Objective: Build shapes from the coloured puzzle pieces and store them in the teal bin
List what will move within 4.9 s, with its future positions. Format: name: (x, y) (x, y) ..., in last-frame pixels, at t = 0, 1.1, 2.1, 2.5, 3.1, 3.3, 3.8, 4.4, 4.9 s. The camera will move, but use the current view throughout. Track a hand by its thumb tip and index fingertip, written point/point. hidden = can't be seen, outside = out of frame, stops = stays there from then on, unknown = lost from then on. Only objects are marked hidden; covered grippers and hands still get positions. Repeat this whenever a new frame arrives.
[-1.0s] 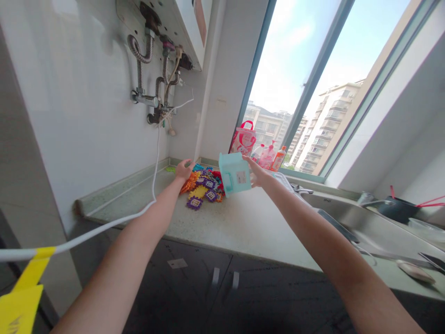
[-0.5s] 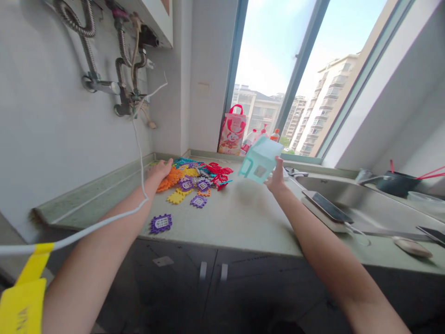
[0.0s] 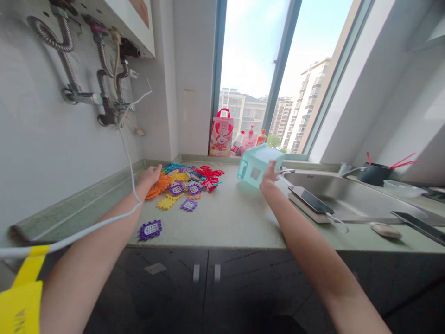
teal plastic bin: (260, 166) (270, 170) (267, 171) (263, 173) (267, 174) stops
purple puzzle piece: (150, 230) (150, 230) (150, 230) (150, 230) (150, 230) (150, 230) (170, 205) (172, 204) hidden
right hand: (270, 161)/(277, 163) (239, 171)/(241, 158) (259, 156)/(276, 145) (256, 162)/(263, 168) (239, 164)/(238, 153) (182, 219)/(172, 205) (183, 212)/(175, 207) (193, 203)/(191, 194) (221, 185)/(217, 182)

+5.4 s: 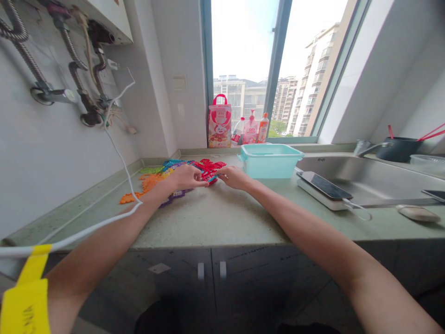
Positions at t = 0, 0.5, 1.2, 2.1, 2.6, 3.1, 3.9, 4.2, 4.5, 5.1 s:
light blue puzzle piece: (213, 179) (210, 178) (216, 172) (228, 177) hidden hidden (217, 179) (205, 182) (203, 180) hidden
red puzzle piece: (211, 183) (205, 181) (198, 175) (212, 184) (213, 186) (213, 186) stops
left hand: (208, 184)/(196, 184) (211, 186)/(210, 180) (201, 180)/(202, 175) (210, 179)/(211, 174) (209, 181)/(211, 181) (209, 182)/(212, 184) (211, 180)/(209, 188) (208, 185)/(213, 184) (206, 182)/(209, 181) (212, 178)/(212, 174)
right hand: (219, 177)/(212, 176) (216, 178)/(211, 177) (222, 170)/(217, 169) (226, 169)/(222, 168) (216, 187)/(215, 187) (217, 190)/(220, 189) (223, 179)/(221, 176) (222, 180)/(214, 173) (220, 179)/(222, 177) (225, 177)/(222, 179)

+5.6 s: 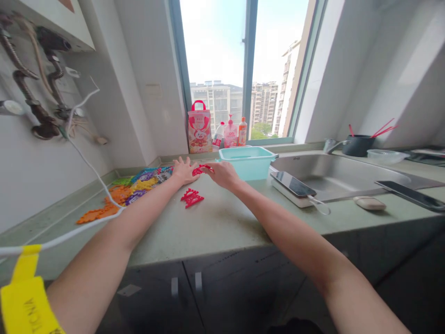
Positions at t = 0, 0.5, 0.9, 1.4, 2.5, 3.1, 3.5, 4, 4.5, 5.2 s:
red puzzle piece: (206, 168) (204, 170) (206, 171) (210, 173) (211, 184) (211, 184) (212, 182) (211, 183) (211, 183) (207, 186)
red puzzle piece: hidden hidden hidden (172, 176) (160, 164) (164, 186) (172, 180) (176, 185) (179, 185) hidden
left hand: (201, 176)/(197, 164) (203, 173)/(201, 169) (207, 179)/(204, 177) (194, 191)/(203, 182) (171, 176)/(166, 166) (164, 192)/(169, 185) (172, 180)/(175, 176) (175, 186)/(181, 181) (159, 185)/(168, 177) (178, 170)/(177, 166)
right hand: (202, 168)/(204, 169) (199, 170)/(201, 171) (203, 172)/(207, 175) (206, 174)/(212, 181) (211, 185)/(209, 184) (210, 186)/(208, 185) (211, 186)/(208, 186) (213, 186)/(208, 185) (214, 186)/(208, 186) (210, 190)/(210, 189)

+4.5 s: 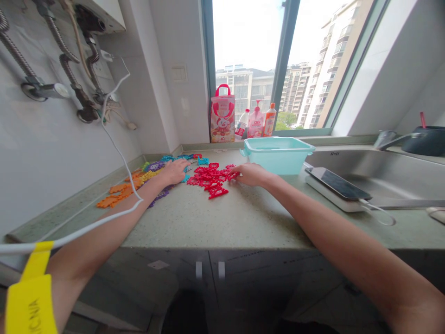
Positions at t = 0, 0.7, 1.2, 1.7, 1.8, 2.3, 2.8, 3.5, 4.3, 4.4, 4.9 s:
red puzzle piece: (234, 173) (231, 176) (230, 173) (222, 170) (223, 168) (216, 178) stops
red puzzle piece: (197, 156) (197, 154) (200, 161) (207, 177) (207, 175) (206, 176) (205, 181) (208, 181) (210, 181) hidden hidden
left hand: (182, 171)/(190, 164) (199, 158)/(197, 153) (204, 164)/(203, 160) (214, 183)/(214, 178) (214, 183)/(213, 177) (208, 180)/(212, 175) (209, 190)/(209, 187) (209, 183)/(210, 184) (211, 183)/(215, 183) (211, 179)/(215, 175) (211, 180)/(214, 174)
right hand: (237, 177)/(230, 176) (233, 180)/(233, 179) (233, 173)/(226, 174) (226, 166)/(221, 165) (225, 166)/(222, 165) (218, 175)/(217, 175) (217, 176)/(216, 175) (219, 175)/(217, 174) (221, 176)/(217, 177) (221, 176)/(217, 177) (222, 172)/(217, 168)

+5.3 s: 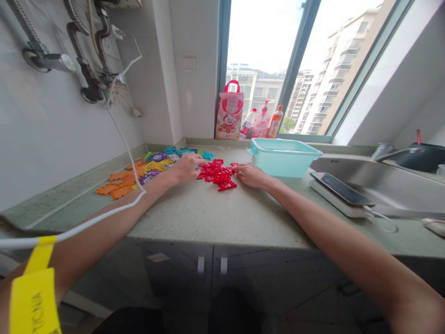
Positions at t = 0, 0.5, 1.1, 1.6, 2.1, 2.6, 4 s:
red puzzle piece: (201, 173) (198, 169) (208, 154) (215, 166) (221, 177) stops
red puzzle piece: (235, 169) (238, 173) (222, 166) (223, 166) (224, 178) stops
red puzzle piece: hidden hidden hidden hidden (199, 172) (198, 162) (217, 172)
left hand: (200, 169)/(207, 168) (201, 174)/(202, 168) (209, 159)/(208, 151) (222, 168)/(222, 157) (199, 175)/(202, 172) (200, 162)/(198, 161) (221, 171)/(216, 169)
right hand: (237, 174)/(231, 172) (236, 179)/(233, 169) (227, 166)/(223, 166) (228, 160)/(225, 160) (236, 163)/(231, 160) (237, 172)/(238, 173) (232, 169)/(236, 168)

